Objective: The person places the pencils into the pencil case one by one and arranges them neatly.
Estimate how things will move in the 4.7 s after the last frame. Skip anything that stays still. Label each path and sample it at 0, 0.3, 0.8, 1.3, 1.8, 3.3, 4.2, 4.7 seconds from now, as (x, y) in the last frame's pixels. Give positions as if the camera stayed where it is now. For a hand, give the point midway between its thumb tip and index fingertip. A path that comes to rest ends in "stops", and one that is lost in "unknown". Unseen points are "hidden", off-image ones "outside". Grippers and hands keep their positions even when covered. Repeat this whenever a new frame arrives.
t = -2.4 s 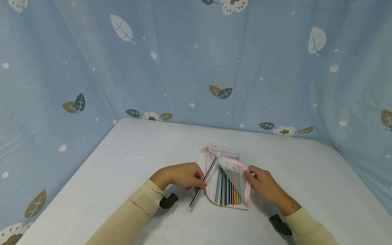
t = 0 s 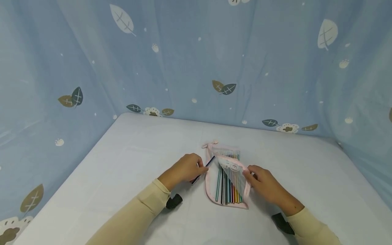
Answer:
dark blue striped pencil: (203, 169) (204, 168) (204, 170) (204, 170) (204, 171) (207, 173) (214, 177) (215, 179)
left hand: (204, 173) (203, 173) (205, 175) (204, 173) (205, 174) (207, 173) (214, 177) (213, 177)

